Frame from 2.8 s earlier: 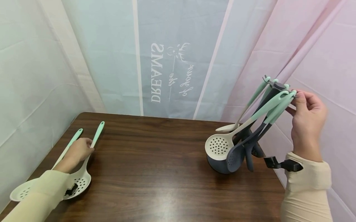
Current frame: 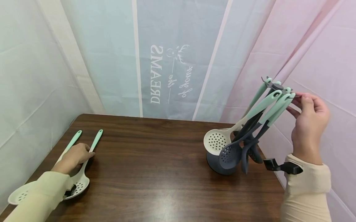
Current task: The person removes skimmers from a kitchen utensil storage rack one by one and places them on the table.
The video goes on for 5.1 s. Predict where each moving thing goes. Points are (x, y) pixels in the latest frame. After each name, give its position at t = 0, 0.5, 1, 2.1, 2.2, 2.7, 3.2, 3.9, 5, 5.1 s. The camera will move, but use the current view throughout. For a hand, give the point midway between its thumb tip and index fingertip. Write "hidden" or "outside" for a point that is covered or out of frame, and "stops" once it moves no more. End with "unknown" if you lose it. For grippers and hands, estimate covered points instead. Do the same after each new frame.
left hand: (90, 153) (90, 150) (94, 144) (125, 127) (126, 126) (133, 122) (143, 119) (153, 115) (176, 111) (179, 111)
right hand: (305, 93) (301, 86) (293, 84) (290, 86) stops

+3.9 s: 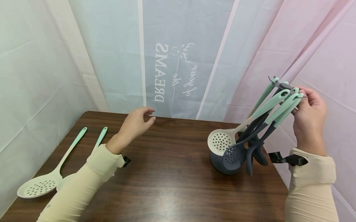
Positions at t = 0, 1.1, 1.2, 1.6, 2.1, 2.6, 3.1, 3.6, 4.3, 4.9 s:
left hand: (157, 115) (180, 112) (183, 111) (194, 111) (211, 110) (223, 111) (233, 111) (245, 114) (259, 116) (261, 114)

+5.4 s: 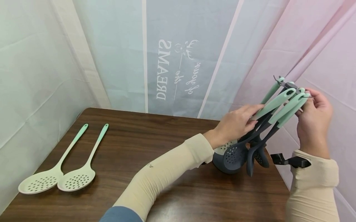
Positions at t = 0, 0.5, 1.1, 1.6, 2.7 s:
white skimmer with mint handle: (248, 124) (250, 122) (248, 120) (238, 116) (200, 111)
left hand: (266, 113) (267, 112) (266, 110) (252, 106) (211, 98)

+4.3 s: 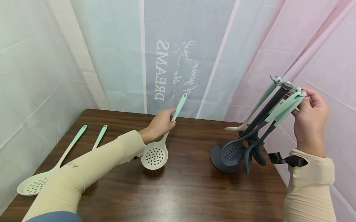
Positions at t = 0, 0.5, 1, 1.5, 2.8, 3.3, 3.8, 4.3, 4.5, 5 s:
white skimmer with mint handle: (167, 133) (157, 138) (149, 144) (140, 148) (123, 156) (121, 158) (118, 160) stops
left hand: (179, 119) (167, 125) (160, 126) (150, 130) (131, 139) (127, 141) (124, 142) (124, 143) (124, 145) (124, 148)

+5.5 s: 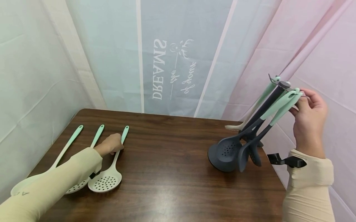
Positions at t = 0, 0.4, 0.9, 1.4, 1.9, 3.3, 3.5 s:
dark gray skimmer with mint handle: (249, 129) (247, 128) (246, 127) (244, 125) (243, 123) stops
left hand: (122, 148) (122, 148) (121, 144) (121, 145) (121, 143) (132, 137) (136, 136)
right hand: (302, 90) (304, 91) (304, 92) (306, 94) (312, 94) (304, 89) (304, 90)

